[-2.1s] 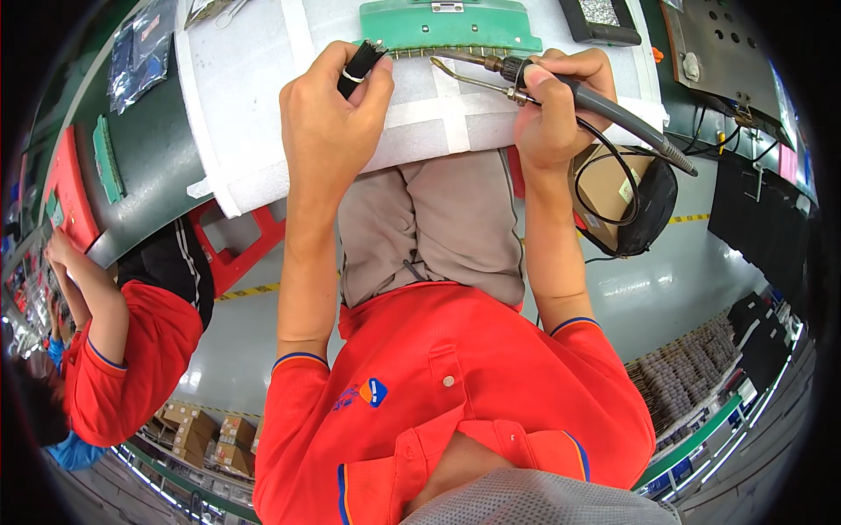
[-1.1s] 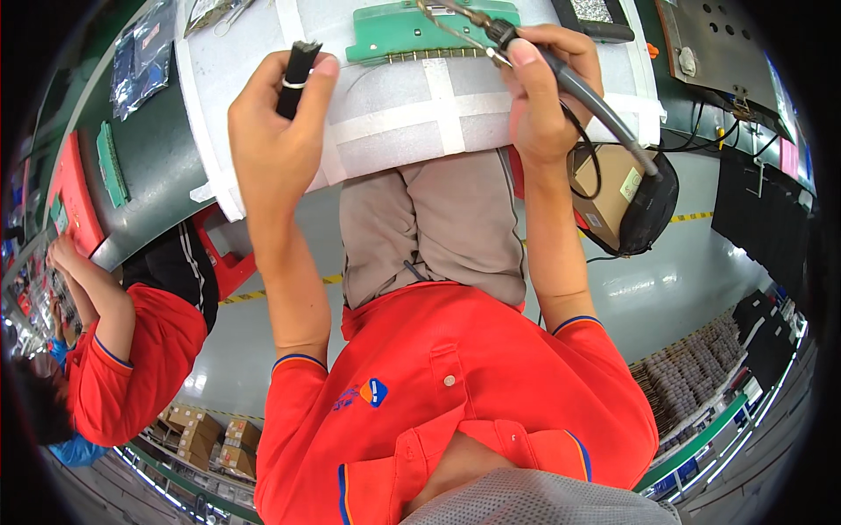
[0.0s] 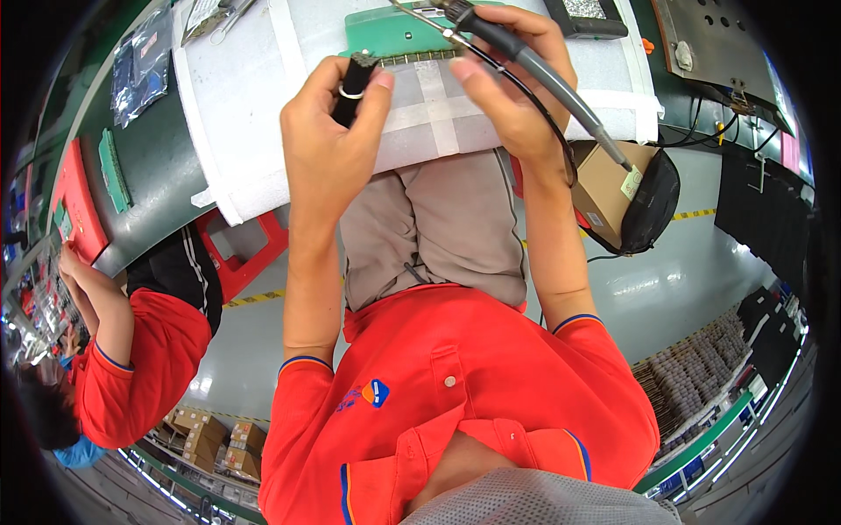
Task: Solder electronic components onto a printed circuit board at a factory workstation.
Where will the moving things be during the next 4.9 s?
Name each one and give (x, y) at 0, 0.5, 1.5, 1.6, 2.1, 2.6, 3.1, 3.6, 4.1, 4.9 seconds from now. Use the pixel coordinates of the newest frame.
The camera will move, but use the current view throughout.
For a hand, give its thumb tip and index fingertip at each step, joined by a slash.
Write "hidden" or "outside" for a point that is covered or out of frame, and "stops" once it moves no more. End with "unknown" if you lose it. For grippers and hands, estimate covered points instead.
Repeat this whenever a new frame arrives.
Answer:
soldering iron with solder feed tube: (523, 55) (567, 85) (563, 82) (563, 82) (566, 83) (529, 53) (532, 56) (529, 55) (577, 90) (567, 84)
bundle of short black wires: (352, 89) (359, 78) (360, 78) (360, 78) (347, 78) (416, 97) (394, 98) (348, 95) (368, 83) (372, 81)
left hand: (389, 76)/(376, 83) (386, 72)/(370, 81) (386, 71)/(370, 77) (386, 71)/(370, 77) (376, 68)/(360, 75) (441, 97)/(433, 98) (431, 89)/(419, 92) (381, 80)/(375, 85) (390, 75)/(381, 79) (395, 71)/(383, 74)
right hand: (474, 58)/(498, 23) (539, 70)/(554, 69) (538, 69)/(551, 69) (536, 69)/(550, 68) (546, 70)/(558, 67) (479, 70)/(502, 19) (484, 85)/(518, 30) (476, 70)/(499, 19) (567, 80)/(574, 72) (548, 76)/(558, 71)

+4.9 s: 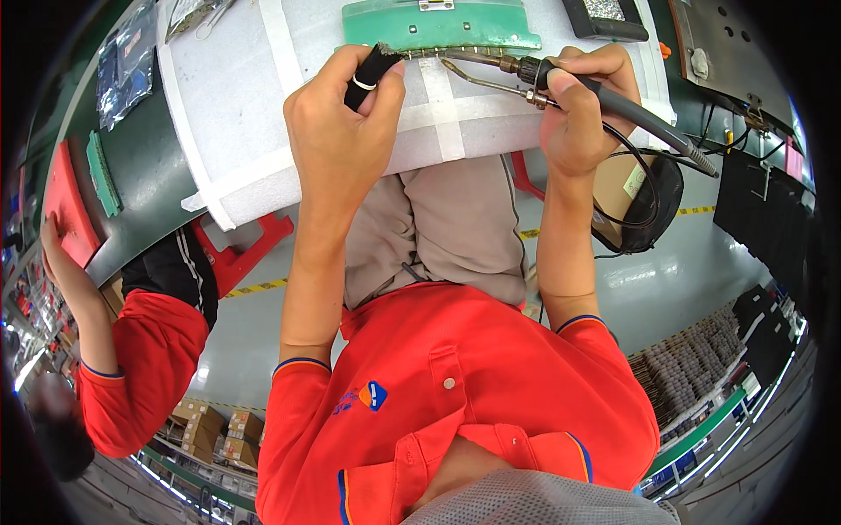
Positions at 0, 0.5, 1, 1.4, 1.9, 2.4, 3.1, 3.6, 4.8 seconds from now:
soldering iron with solder feed tube: (583, 88) (588, 88) (585, 87) (588, 89) (587, 74) (602, 92) (601, 90) (601, 90) (579, 64)
bundle of short black wires: (369, 77) (367, 76) (368, 77) (364, 77) (362, 87) (382, 70) (384, 71) (384, 71) (456, 89)
left hand: (395, 67)/(382, 70) (396, 64)/(382, 63) (396, 65)/(382, 64) (391, 70)/(377, 66) (399, 70)/(383, 67) (417, 61)/(399, 58) (416, 63)/(401, 58) (416, 62)/(401, 58) (487, 89)/(472, 86)
right hand: (563, 78)/(574, 73) (571, 75)/(580, 74) (562, 75)/(575, 73) (575, 80)/(583, 73) (566, 65)/(571, 46) (584, 77)/(593, 82) (584, 75)/(593, 80) (581, 72)/(590, 77) (513, 77)/(550, 16)

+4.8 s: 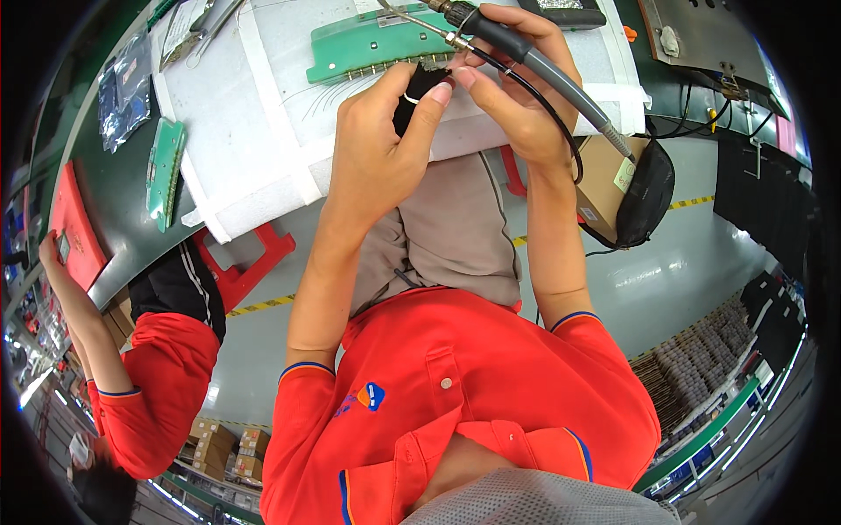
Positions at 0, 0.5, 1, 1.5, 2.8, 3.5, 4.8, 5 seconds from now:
soldering iron with solder feed tube: (526, 54) (518, 37) (500, 53) (517, 53) (581, 80) (577, 83) (569, 79) (569, 79)
bundle of short black wires: (417, 96) (399, 82) (382, 93) (351, 93) (349, 91) (342, 91) (347, 85) (346, 85)
left hand: (444, 92)/(433, 91) (429, 76)/(416, 64) (410, 83)/(404, 81) (384, 78)/(375, 85) (381, 74)/(369, 65) (378, 71)/(365, 79) stops
right hand: (463, 77)/(493, 14) (462, 58)/(483, 10) (457, 71)/(465, 16) (467, 58)/(479, 15) (543, 59)/(555, 57) (561, 68)/(569, 69) (543, 68)/(555, 62) (548, 68)/(560, 62)

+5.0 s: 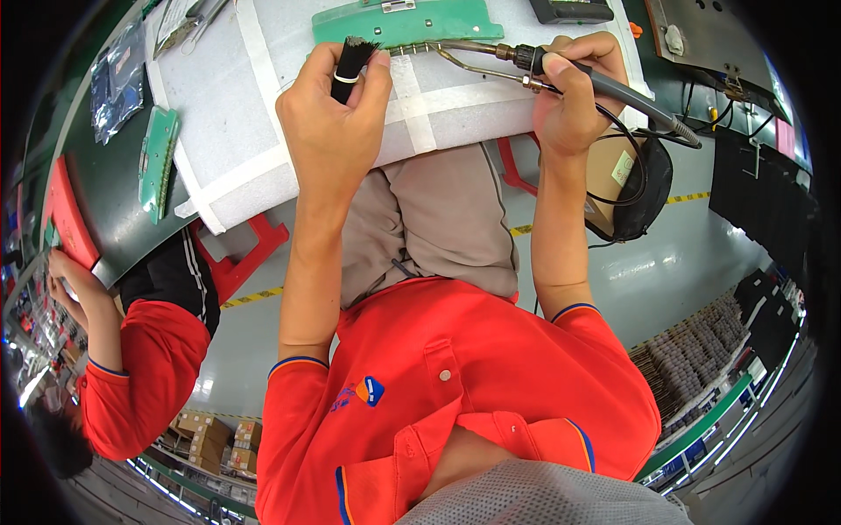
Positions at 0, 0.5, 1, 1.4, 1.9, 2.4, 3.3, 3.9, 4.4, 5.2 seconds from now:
soldering iron with solder feed tube: (578, 75) (557, 41) (567, 49) (577, 54) (593, 67) (593, 88) (584, 82) (584, 82) (597, 85) (597, 85)
bundle of short black wires: (350, 72) (424, 75) (432, 72) (401, 73) (343, 68) (345, 67) (351, 66) (347, 66) (302, 97) (357, 69)
left hand: (384, 56)/(371, 62) (459, 72)/(461, 70) (468, 72)/(457, 67) (436, 67)/(425, 68) (377, 58)/(371, 61) (381, 51)/(372, 58) (380, 53)/(371, 63) (382, 52)/(370, 61) (350, 74)/(336, 83) (401, 62)/(385, 65)
right hand: (558, 62)/(570, 57) (515, 68)/outside (505, 53)/outside (523, 71)/(565, 13) (572, 53)/(575, 39) (576, 72)/(588, 74) (560, 65)/(575, 69) (563, 67)/(577, 72) (578, 67)/(588, 69) (579, 70)/(591, 74)

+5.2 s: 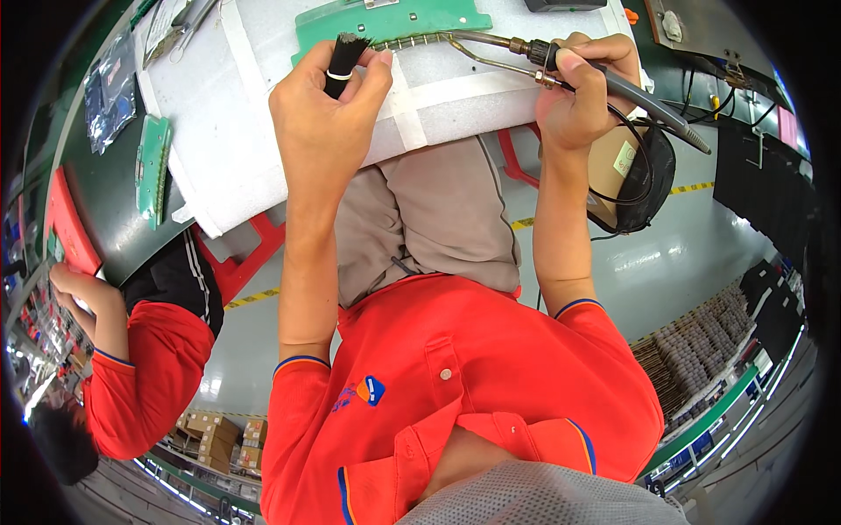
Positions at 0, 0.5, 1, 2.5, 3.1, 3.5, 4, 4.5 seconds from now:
soldering iron with solder feed tube: (591, 72) (589, 69) (587, 67) (530, 31) (596, 43) (608, 71) (604, 64) (603, 64)
bundle of short black wires: (342, 67) (342, 66) (343, 66) (415, 72) (372, 60) (388, 57) stops
left hand: (385, 58)/(370, 62) (383, 60)/(367, 63) (384, 60)/(368, 61) (442, 76)/(434, 71) (407, 50)/(390, 56) (417, 49)/(401, 57) stops
right hand: (572, 57)/(585, 61) (566, 53)/(581, 60) (565, 51)/(580, 57) (463, 41)/outside (575, 31)/(576, 15) (586, 55)/(595, 56) (578, 47)/(587, 51) (572, 47)/(584, 51)

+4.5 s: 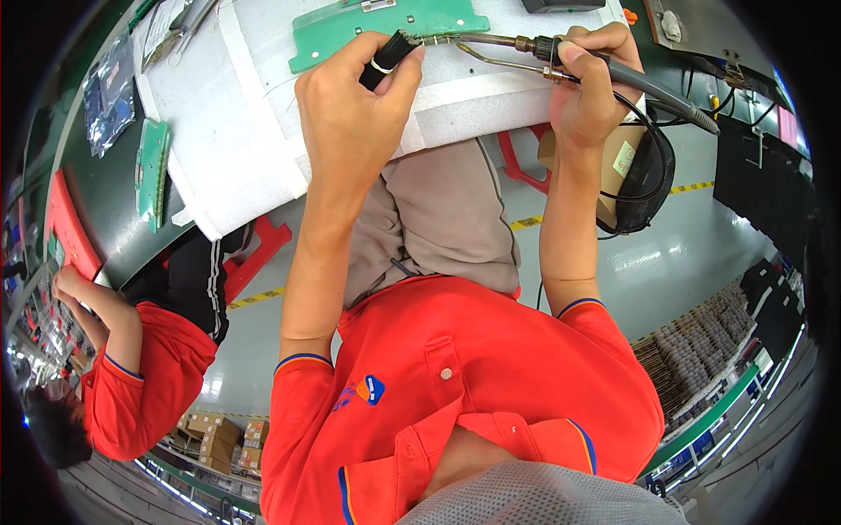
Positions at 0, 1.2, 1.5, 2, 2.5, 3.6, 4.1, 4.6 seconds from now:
bundle of short black wires: (385, 60) (219, 89) (264, 63) (274, 55) (92, 245) hidden hidden (334, 29)
green fixture holding circuit boards: (382, 21) (382, 21) (390, 22) (384, 18) (81, 176) (86, 196) stops
green fixture holding circuit boards: (152, 173) (152, 173) (152, 173) (152, 173) (152, 173) (151, 164) (152, 152) (367, 26)
left hand: (415, 54)/(398, 60) (256, 56)/(247, 78) (309, 53)/(274, 74) (323, 50)/(298, 62) (96, 215)/(101, 225) (170, 175)/(133, 167) (163, 171)/(133, 156) (354, 62)/(328, 29)
right hand: (571, 48)/(583, 52) (594, 39)/(598, 41) (594, 40)/(604, 44) (603, 38)/(608, 42) (614, 43)/(617, 51) (606, 39)/(612, 46) stops

